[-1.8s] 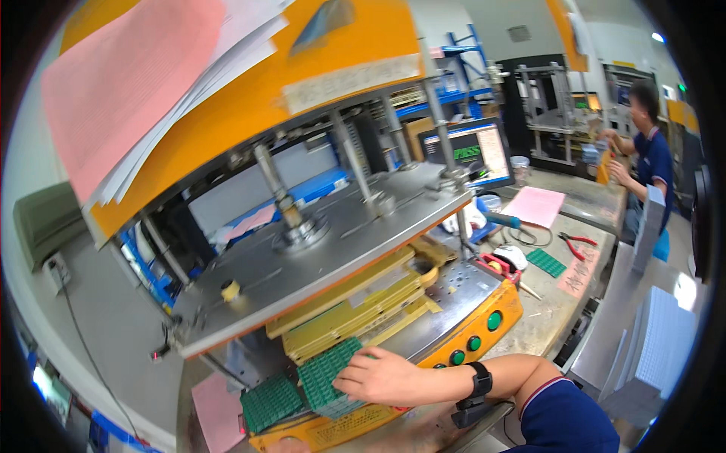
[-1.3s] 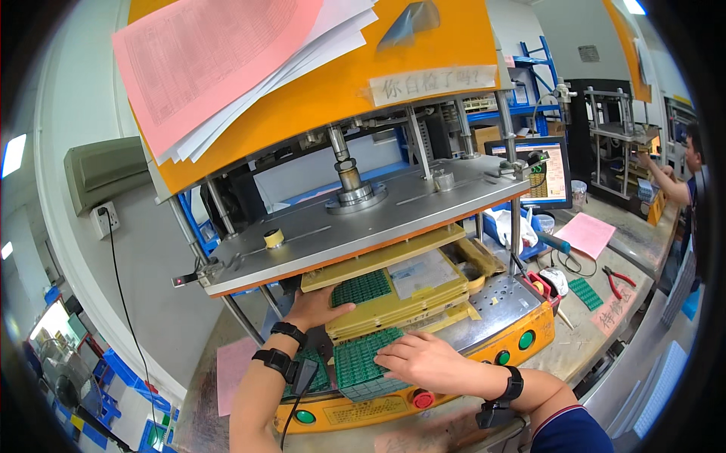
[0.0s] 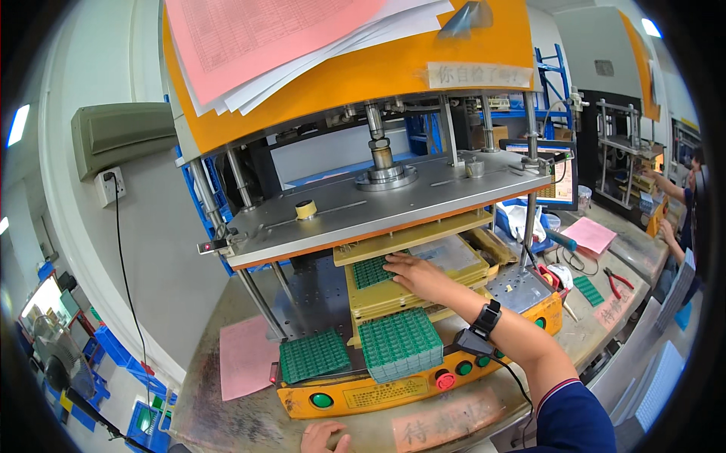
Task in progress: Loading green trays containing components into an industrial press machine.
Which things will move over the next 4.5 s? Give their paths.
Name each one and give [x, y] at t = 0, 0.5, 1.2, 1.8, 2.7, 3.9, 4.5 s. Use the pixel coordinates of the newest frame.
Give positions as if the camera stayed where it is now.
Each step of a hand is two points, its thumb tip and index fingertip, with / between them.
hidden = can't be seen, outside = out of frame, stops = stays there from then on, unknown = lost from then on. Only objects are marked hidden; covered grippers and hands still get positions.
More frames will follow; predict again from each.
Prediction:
green circuit board panel: [380, 271] [380, 271] [315, 354] stops
green circuit board panel: [399, 336] [399, 336] [399, 336] [399, 336] [399, 336] [386, 271] [378, 270]
left hand: [349, 437]/[343, 430] [351, 437]/[345, 430] [342, 431]/[330, 424] [342, 431]/[335, 429] [368, 313]/[358, 296] [343, 429]/[338, 417] [353, 437]/[348, 432]
right hand: [394, 280]/[385, 267] [391, 280]/[385, 268] [398, 375]/[394, 354] [391, 374]/[390, 353] [415, 362]/[405, 341] [403, 285]/[395, 266] [390, 280]/[386, 263]

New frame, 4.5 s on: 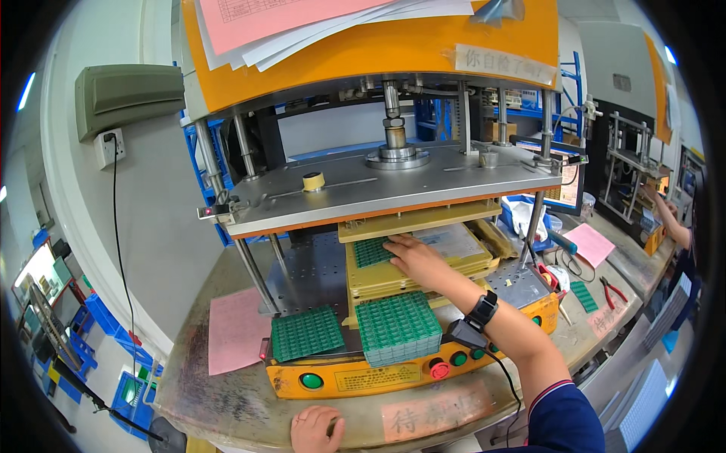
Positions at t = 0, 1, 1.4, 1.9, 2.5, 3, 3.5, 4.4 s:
green circuit board panel: [380, 250] [389, 250] [389, 250] [389, 250] [389, 250] [382, 244] [370, 250] [307, 334]
left hand: [340, 421]/[335, 415] [336, 414]/[321, 402] [339, 412]/[332, 409] [343, 411]/[337, 408] [357, 341]/[354, 333] [371, 263]/[364, 230] [356, 275]/[345, 238] [366, 432]/[358, 425]
right hand: [391, 262]/[387, 244] [394, 371]/[386, 344] [404, 367]/[392, 342] [407, 366]/[393, 342] [404, 355]/[387, 340] [398, 356]/[383, 342] [400, 354]/[383, 342] [387, 360]/[378, 342]

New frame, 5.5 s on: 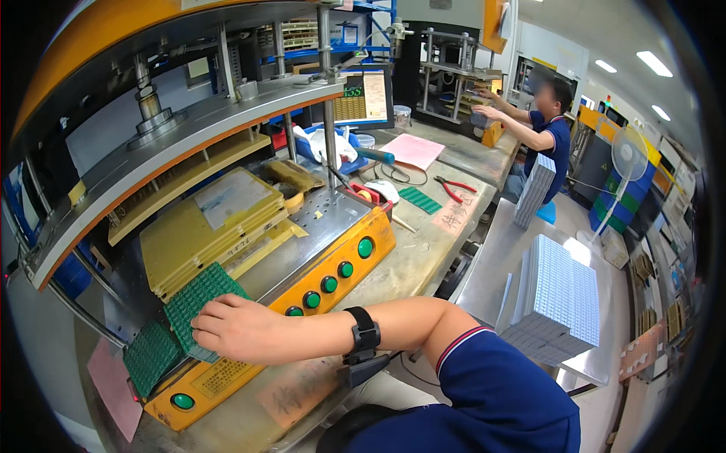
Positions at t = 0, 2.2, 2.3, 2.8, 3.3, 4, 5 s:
green circuit board panel: [208, 306] [200, 305] [185, 294] [171, 235] [170, 234] [166, 233] hidden
left hand: [328, 408]/[320, 406] [264, 431]/[259, 427] [260, 431]/[255, 429] [262, 427]/[260, 427] [264, 426]/[262, 427] [243, 425]/[236, 423] [227, 423]/[221, 423]
right hand: [224, 345]/[205, 336] [239, 318]/[216, 307] [225, 300]/[203, 288] [192, 242]/[183, 230] [192, 240]/[183, 229] [205, 315]/[193, 299] [221, 357]/[200, 336]

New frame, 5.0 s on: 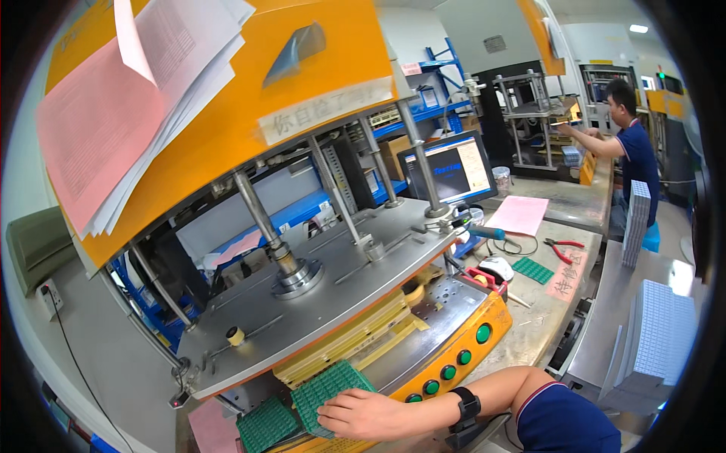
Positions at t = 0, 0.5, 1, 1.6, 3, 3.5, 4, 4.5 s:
green circuit board panel: hidden hidden [301, 329] [295, 327] [264, 427] stops
green circuit board panel: [330, 395] [330, 395] [330, 395] [333, 391] [300, 328] stops
left hand: outside outside [301, 348]/[278, 326] [300, 343]/[278, 313] outside outside outside outside
right hand: [338, 433]/[321, 416] [344, 424]/[329, 419] [358, 412]/[336, 400] [363, 410]/[337, 398] [312, 336]/[301, 325] [311, 345]/[303, 332] [348, 433]/[331, 419] [341, 435]/[328, 421]

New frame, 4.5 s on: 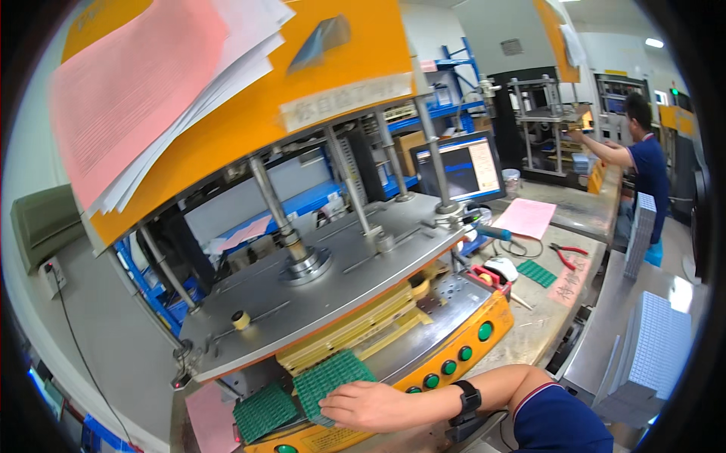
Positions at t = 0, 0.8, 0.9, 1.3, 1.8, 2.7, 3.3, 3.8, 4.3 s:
green circuit board panel: [305, 317] [305, 317] [305, 317] [304, 312] [267, 408] stops
green circuit board panel: [332, 383] [332, 383] [332, 383] [332, 383] [325, 366] [303, 314] stops
left hand: outside [297, 408]/[292, 403] [299, 364]/[289, 356] [306, 330]/[288, 301] [271, 426]/[244, 400] outside outside outside outside
right hand: [340, 424]/[328, 410] [355, 404]/[337, 387] [359, 401]/[340, 386] [359, 390]/[342, 379] [357, 374]/[341, 364] [321, 320]/[312, 310] [319, 320]/[313, 312] [328, 363]/[321, 350] [349, 420]/[331, 402]

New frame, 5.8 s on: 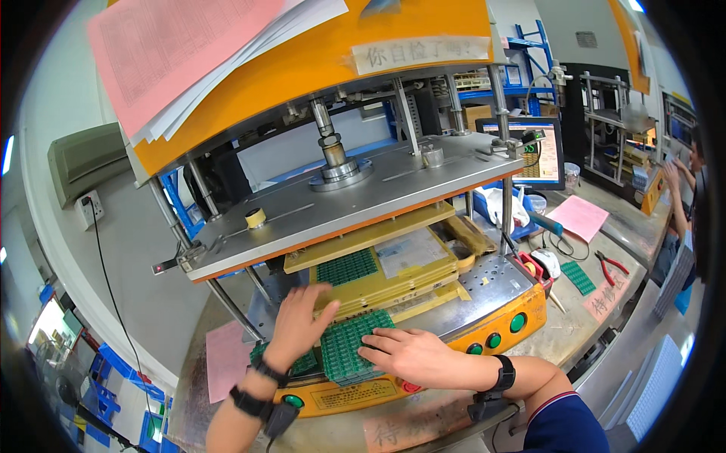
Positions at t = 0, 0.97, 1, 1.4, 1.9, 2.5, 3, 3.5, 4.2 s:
green circuit board panel: [346, 267] [285, 357] stops
green circuit board panel: [358, 343] [362, 317] [364, 312] [342, 268] [344, 266] [343, 267] [340, 270] hidden hidden
left hand: [335, 311]/[325, 292] [285, 382]/[268, 354] [288, 389]/[271, 361] [334, 437]/[327, 429] [336, 436]/[330, 431] [337, 435]/[331, 431] [332, 433]/[325, 428] [314, 429]/[306, 422] [317, 428]/[313, 426]
right hand: [385, 370]/[366, 348] [391, 334]/[377, 317] [390, 328]/[378, 311] [361, 276]/[351, 264] [361, 276]/[352, 263] [356, 276]/[352, 265] [365, 371]/[356, 353] [365, 380]/[354, 363] [361, 376]/[349, 363]

